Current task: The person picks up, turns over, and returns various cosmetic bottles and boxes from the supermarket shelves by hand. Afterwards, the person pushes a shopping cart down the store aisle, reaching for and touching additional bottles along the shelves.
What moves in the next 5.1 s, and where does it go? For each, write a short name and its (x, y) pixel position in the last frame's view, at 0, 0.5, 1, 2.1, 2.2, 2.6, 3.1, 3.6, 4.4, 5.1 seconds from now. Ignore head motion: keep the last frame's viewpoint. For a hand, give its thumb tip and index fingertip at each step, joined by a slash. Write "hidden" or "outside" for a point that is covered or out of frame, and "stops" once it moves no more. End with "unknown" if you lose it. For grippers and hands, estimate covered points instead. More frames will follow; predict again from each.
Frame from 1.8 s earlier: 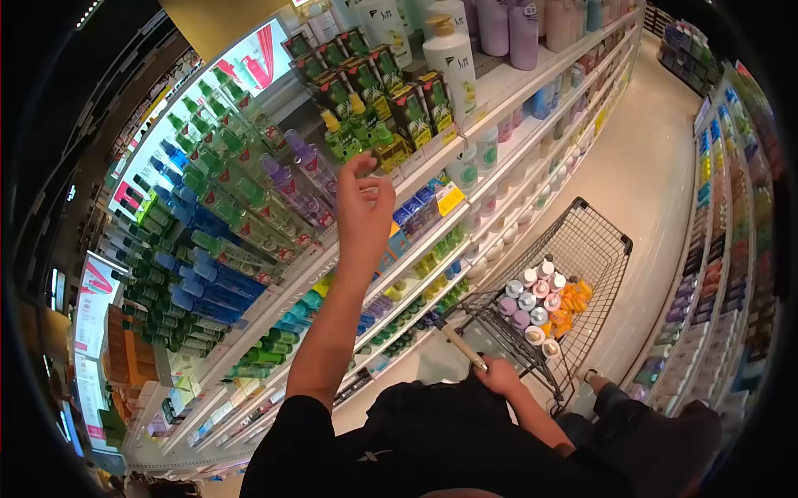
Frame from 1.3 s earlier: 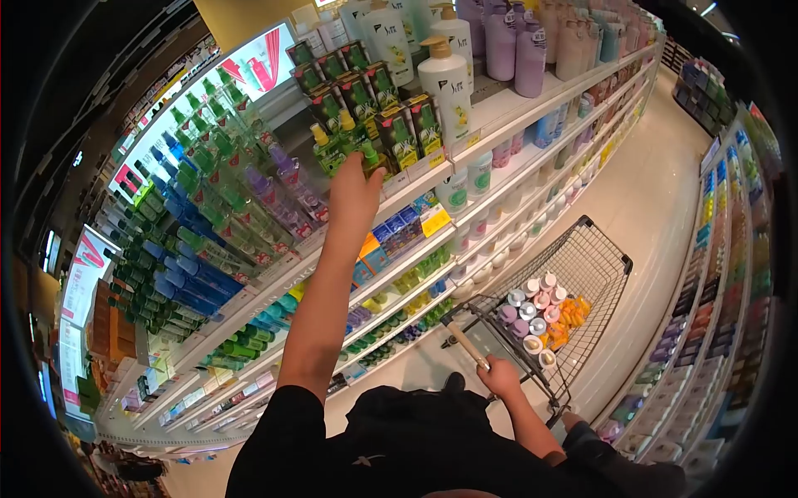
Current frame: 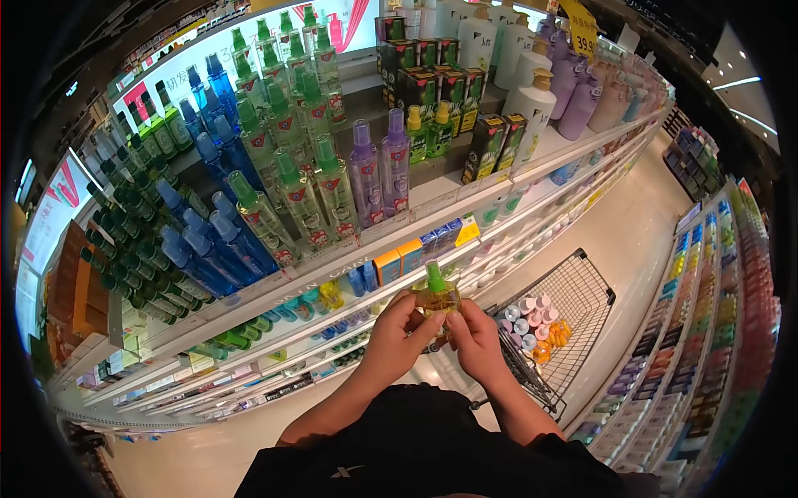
yellow spray bottle with green cap: (436, 295) (449, 279) (448, 161) hidden hidden (449, 168) stops
shopping cart with bottles: (549, 326) (549, 326) (549, 326) (549, 326) (549, 326) (549, 326) (549, 326) (561, 319) (585, 307) (584, 306)
left hand: (441, 316)/(440, 306) (442, 312)/(432, 274) (414, 320)/(417, 295) (406, 323)/(413, 316) (401, 325)/(408, 317) (386, 323)/(392, 317) (384, 319)/(391, 315) (460, 312)/(464, 306) (554, 325)/(557, 318) (558, 327)/(560, 319)
right hand: (446, 314)/(438, 309) (440, 288)/(455, 249) (432, 166)/(455, 143) (413, 123)/(412, 103) (410, 125)/(406, 105) (406, 112)/(408, 99) (464, 147)/(461, 132) (485, 347)/(496, 332) (522, 346)/(526, 340) (535, 335)/(539, 329)

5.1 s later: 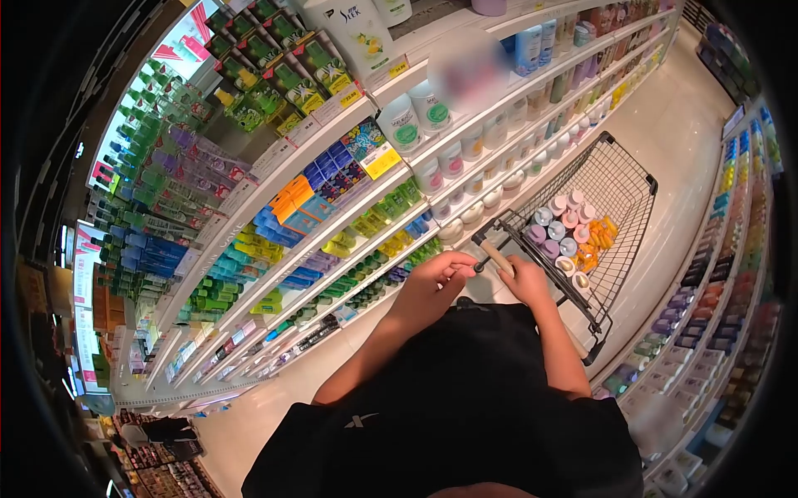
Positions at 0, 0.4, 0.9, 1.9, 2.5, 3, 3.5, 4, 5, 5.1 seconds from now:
purple patterned box: (354, 146) (354, 146) (337, 161) (360, 234) (371, 224) (340, 173) (352, 164) (346, 163) stops
purple patterned box: (340, 159) (340, 159) (340, 159) (340, 159) (340, 159) (340, 159) (340, 159) (331, 177) (395, 235) (390, 231)
left hand: (466, 276)/(473, 263) (384, 222)/(383, 213) (353, 177)/(337, 152) (322, 215)/(328, 203) (391, 254)/(372, 223) (330, 275)/(324, 252) (319, 273)/(319, 254) (355, 278)/(355, 257) (381, 259)/(369, 237) (380, 260)/(366, 236)
right hand: (500, 273)/(508, 264) (500, 268)/(508, 260) (512, 257)/(514, 253) (511, 245)/(511, 243) (391, 248)/(384, 219) (359, 181)/(350, 161) (350, 174)/(350, 151) (345, 189)/(330, 172) (404, 215)/(402, 195) (396, 219)/(393, 193)

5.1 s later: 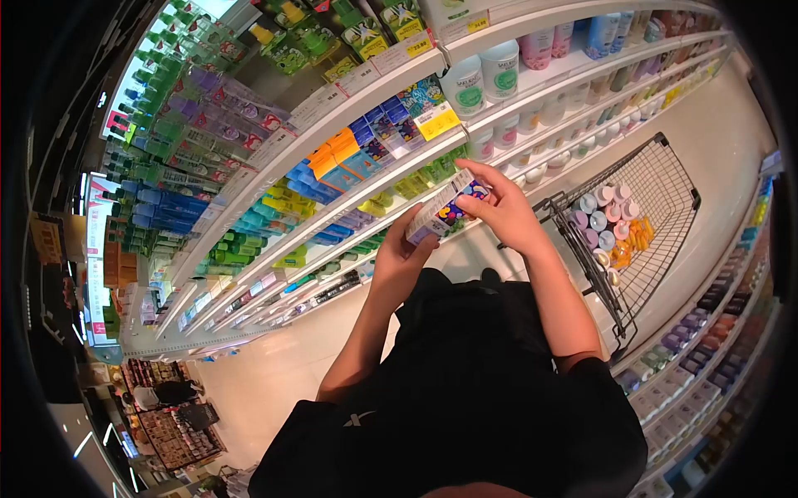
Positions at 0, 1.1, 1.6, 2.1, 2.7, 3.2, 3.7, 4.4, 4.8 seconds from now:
purple patterned box: (448, 205) (389, 137) (374, 139) (381, 132) stops
purple patterned box: (368, 138) (368, 138) (368, 138) (368, 138) (362, 138) (355, 167) (368, 187) (358, 159) (362, 154)
left hand: (431, 235)/(417, 206) (357, 238)/(361, 217) (364, 244)/(369, 227) (391, 246)/(390, 224) (401, 238)/(395, 210) (382, 222)/(366, 196) (364, 214)/(368, 199) (350, 217)/(362, 203) (352, 194)/(349, 195)
right hand: (460, 195)/(457, 163) (393, 142)/(387, 117) (383, 145)/(364, 124) (389, 145)/(372, 130) (386, 160)/(363, 134) (375, 182)/(341, 161) (378, 183)/(373, 159) (370, 170)/(350, 162) (377, 160)/(356, 150)

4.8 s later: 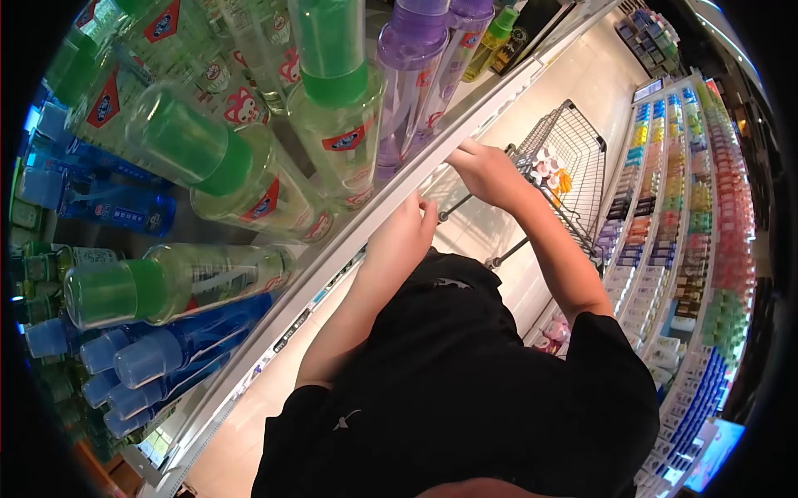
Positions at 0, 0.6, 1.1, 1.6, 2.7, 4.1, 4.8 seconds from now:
purple patterned box: (450, 160) (441, 152) (434, 146) stops
slim blue spray bottle: (373, 207) (373, 207) (373, 207) (373, 207) (373, 207) (421, 283) (372, 215)
left hand: (435, 209)/(421, 211) (470, 198)/(448, 160) (522, 190)/(502, 159) (531, 208)/(509, 185) (496, 246)/(475, 225) (407, 337)/(395, 307) (366, 328)/(365, 306)
right hand: (461, 165)/(436, 155) (485, 155)/(477, 140) (491, 132)/(485, 117) (482, 129)/(475, 119) (464, 181)/(455, 166) (437, 261)/(438, 263) (375, 222)/(375, 209)

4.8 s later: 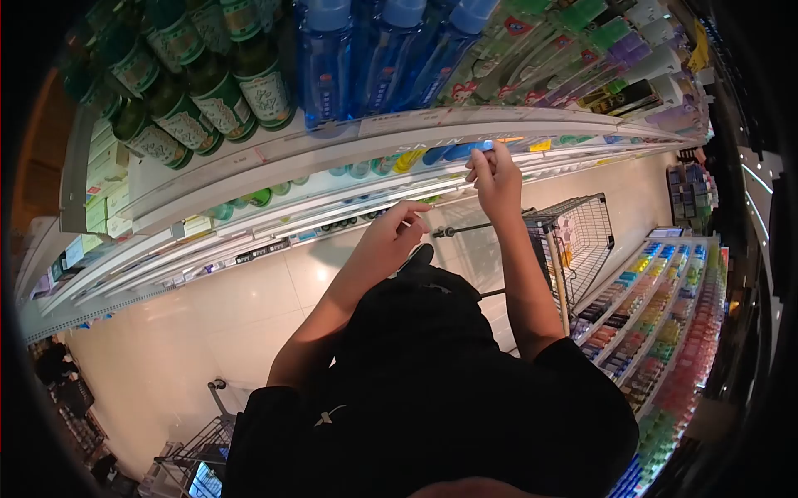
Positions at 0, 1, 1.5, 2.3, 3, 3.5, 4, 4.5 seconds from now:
slim blue spray bottle: (436, 154) (443, 147) (510, 202) (480, 185) (449, 146) stops
left hand: (421, 226)/(428, 210) (460, 149)/(443, 145) (528, 206)/(518, 195) (493, 188)/(479, 179) (461, 150)/(444, 147) (462, 147)/(443, 157) (457, 170)/(426, 150) (454, 184)/(423, 163)
right hand: (475, 151)/(476, 145) (518, 225)/(517, 212) (538, 212)/(517, 212) (522, 227)/(508, 225) (475, 263)/(467, 262) (471, 257)/(466, 252) (488, 243)/(483, 233) (576, 181)/(568, 176)

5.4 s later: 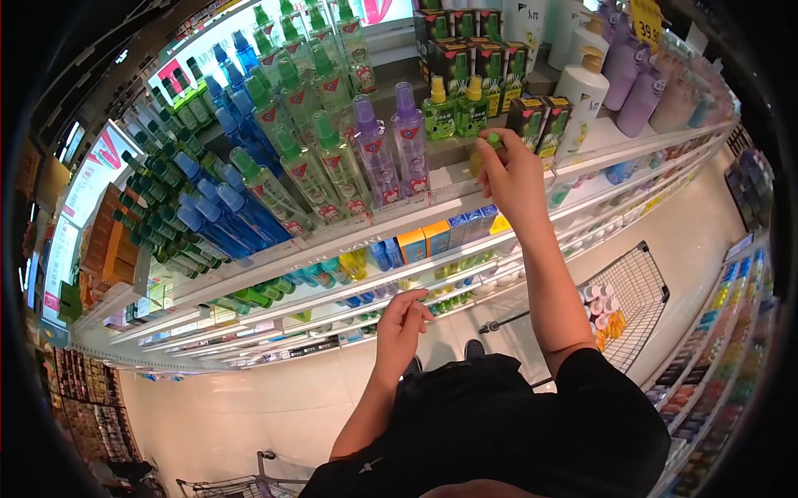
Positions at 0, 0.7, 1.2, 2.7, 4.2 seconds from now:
yellow spray bottle with green cap: (484, 157) (525, 265) (490, 154) (407, 119) hidden
shopping cart with bottles: (611, 306) (611, 306) (611, 306) (612, 316) (658, 276)
left hand: (419, 307)/(424, 290) (520, 302)/(515, 249) (449, 304)/(451, 264) (567, 309)/(570, 308) (640, 254)/(634, 255)
right hand: (479, 144)/(482, 139) (561, 270)/(556, 248) (492, 144)/(490, 135) (603, 380)/(603, 380) (660, 320)/(657, 324)

